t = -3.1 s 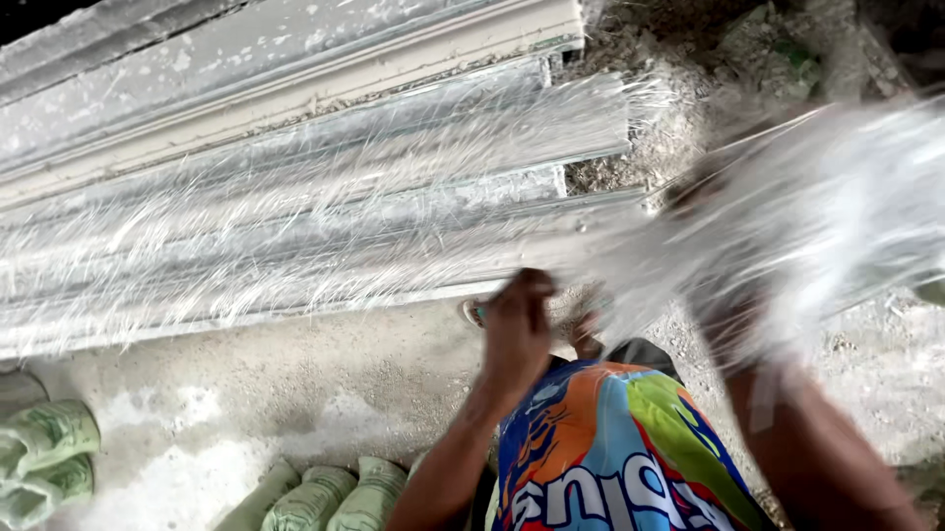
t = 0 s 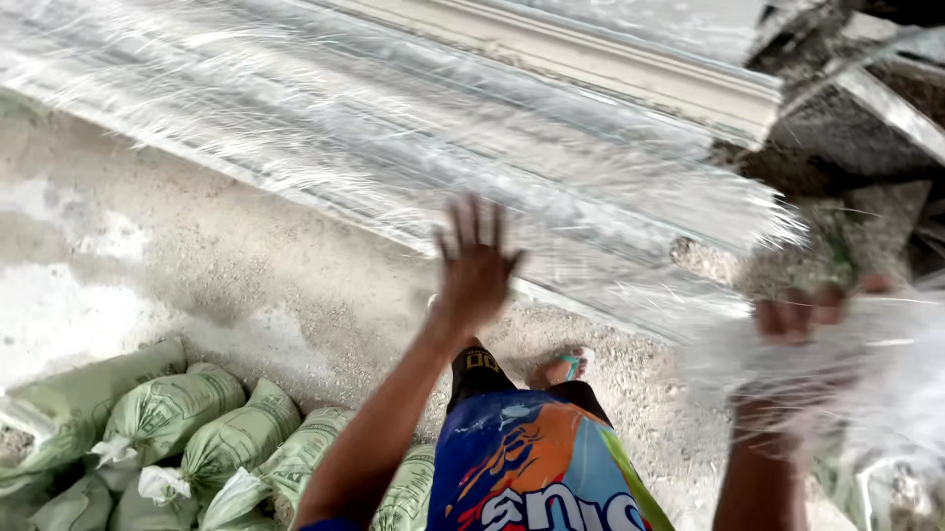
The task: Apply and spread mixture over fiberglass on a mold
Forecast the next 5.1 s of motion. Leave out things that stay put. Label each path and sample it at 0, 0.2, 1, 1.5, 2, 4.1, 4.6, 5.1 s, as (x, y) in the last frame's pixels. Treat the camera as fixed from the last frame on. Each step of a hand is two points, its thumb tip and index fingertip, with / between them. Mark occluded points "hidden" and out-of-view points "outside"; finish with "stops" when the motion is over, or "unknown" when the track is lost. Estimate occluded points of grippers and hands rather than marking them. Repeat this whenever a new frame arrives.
bundle of white fiberglass strands: (842, 361) (677, 276) (296, 98) (132, 21) (66, 30) outside hidden hidden
left hand: (527, 250)/(495, 201) (512, 299)/(524, 312) (183, 111)/(185, 109) (13, 59)/(36, 76) outside outside outside outside
right hand: (879, 330)/(875, 286) (652, 250)/(638, 214) unknown

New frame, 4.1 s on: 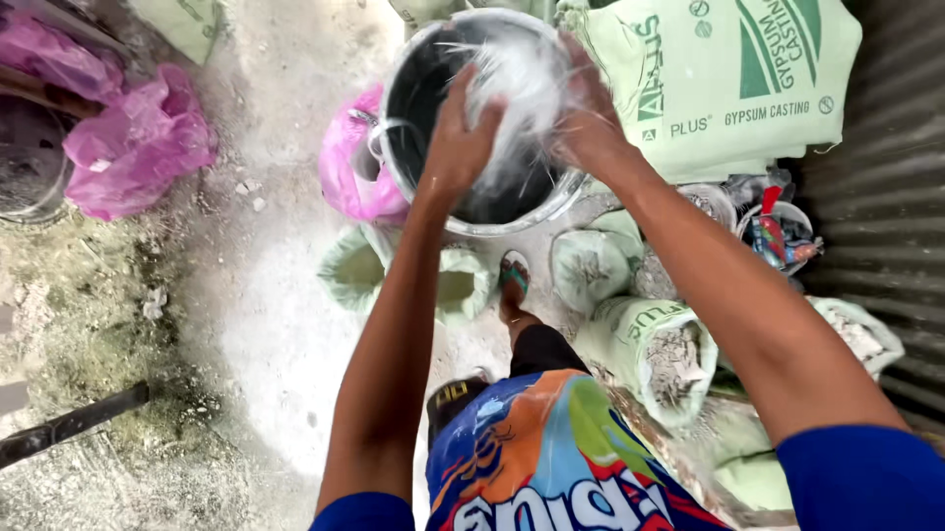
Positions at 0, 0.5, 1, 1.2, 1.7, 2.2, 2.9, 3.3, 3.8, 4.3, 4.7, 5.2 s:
left hand: (493, 104)/(467, 70) (467, 25)/(476, 23) (555, 85)/(552, 86) (514, 69)/(528, 37) outside outside outside outside outside outside outside outside
right hand: (544, 109)/(551, 56) (504, 67)/(511, 91) (559, 145)/(553, 116) (611, 199)/(621, 153) outside outside outside outside outside outside outside outside

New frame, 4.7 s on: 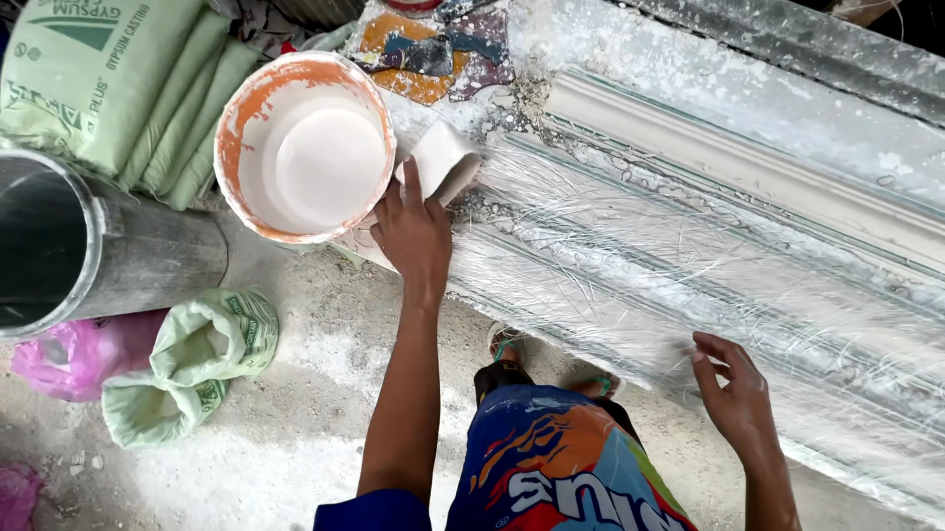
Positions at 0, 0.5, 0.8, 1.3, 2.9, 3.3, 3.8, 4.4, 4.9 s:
plaster-coated white plastic scoop: (442, 162) (494, 113) (544, 88) (369, 8) (321, 124) (420, 93) (493, 150) (533, 163) (723, 234)
left hand: (424, 199)/(406, 159) (452, 170)/(436, 111) (495, 146)/(487, 74) (333, 73)/(305, 6) (287, 132)/(294, 120) (373, 89)/(384, 90) (464, 150)/(470, 132) (513, 162)/(516, 136) (700, 233)/(714, 204)
right hand: (699, 353)/(697, 335) (700, 295)/(694, 273) (586, 202)/(627, 125) (529, 148)/(535, 160) (816, 337)/(811, 330) (737, 324)/(733, 313) (681, 297)/(675, 287) (740, 339)/(734, 329) (935, 520)/(923, 506)

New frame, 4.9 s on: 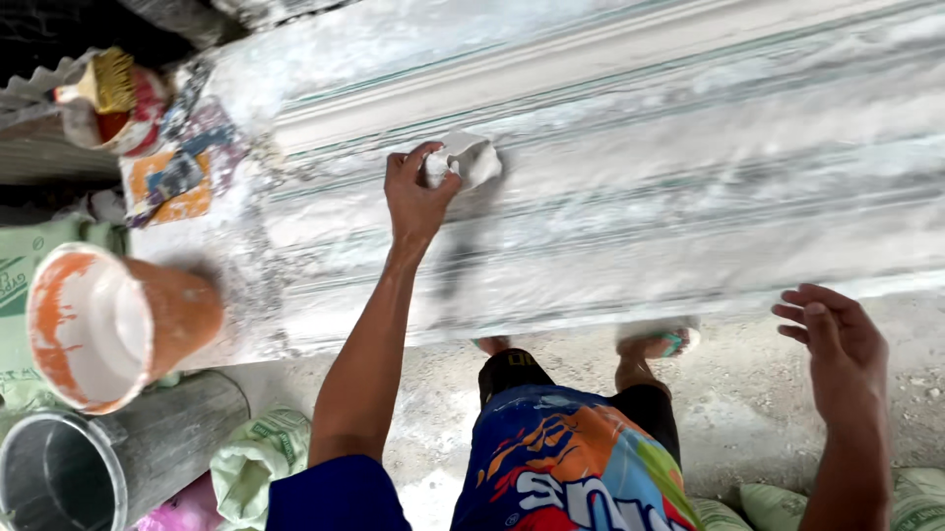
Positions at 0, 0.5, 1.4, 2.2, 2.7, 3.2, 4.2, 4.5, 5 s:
plaster-coated white plastic scoop: (467, 161) (857, 74) outside outside outside outside (568, 366) (242, 383) (167, 291)
left hand: (449, 173)/(438, 142) (817, 101)/(832, 57) outside outside outside outside (591, 396)/(546, 390) (261, 408)/(227, 405) (186, 304)/(177, 285)
right hand: (812, 301)/(802, 291) outside outside outside outside outside (765, 188)/(740, 180) (613, 158)/(597, 154) (470, 277)/(464, 271)

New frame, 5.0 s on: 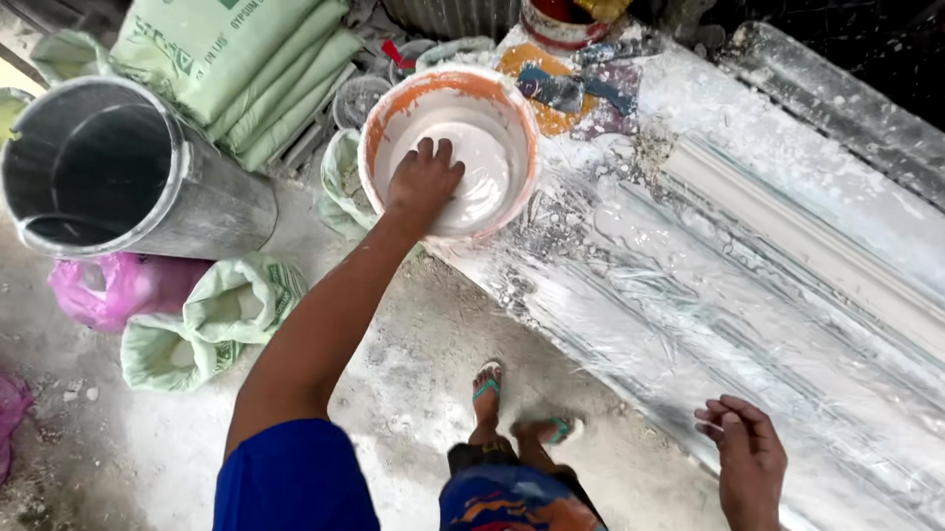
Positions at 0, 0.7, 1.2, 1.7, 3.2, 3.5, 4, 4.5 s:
plaster-coated white plastic scoop: (440, 159) (467, 146) (555, 271) (550, 284) outside outside outside outside
left hand: (441, 183)/(450, 162) (440, 153)/(446, 138) (523, 259)/(532, 250) (526, 276)/(532, 256) outside outside outside outside
right hand: (734, 413)/(728, 401) (735, 468)/(729, 456) (732, 522)/(730, 507) outside outside outside outside outside

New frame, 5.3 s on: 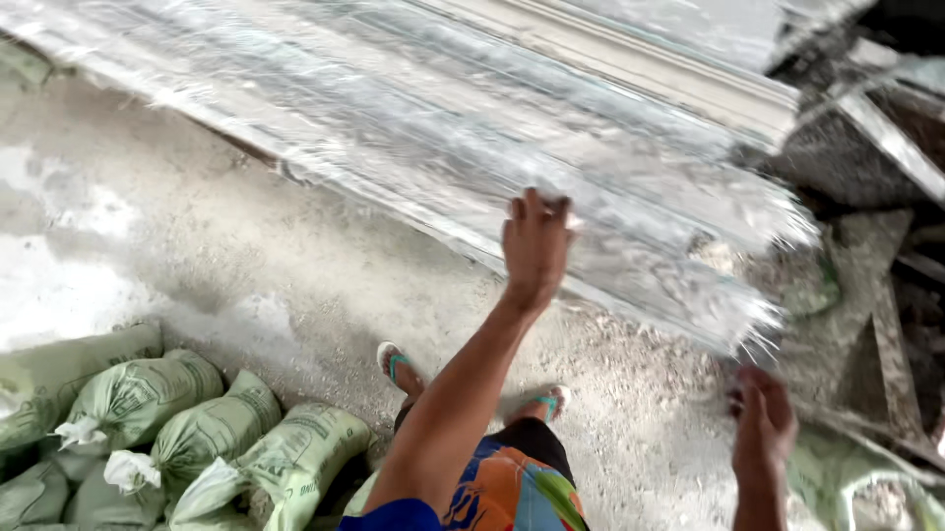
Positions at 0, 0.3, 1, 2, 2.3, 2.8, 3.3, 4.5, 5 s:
plaster-coated white plastic scoop: (558, 218) (401, 152) (48, 3) outside outside outside hidden hidden hidden
left hand: (580, 236)/(569, 207) (409, 169)/(402, 136) (71, 13)/outside outside outside outside outside (355, 240)/(328, 203) (547, 315)/(508, 287)
right hand: (745, 385)/(743, 372) (642, 298)/(641, 284) (360, 58)/(363, 51) outside outside outside outside (475, 115)/(460, 78) (683, 201)/(662, 161)

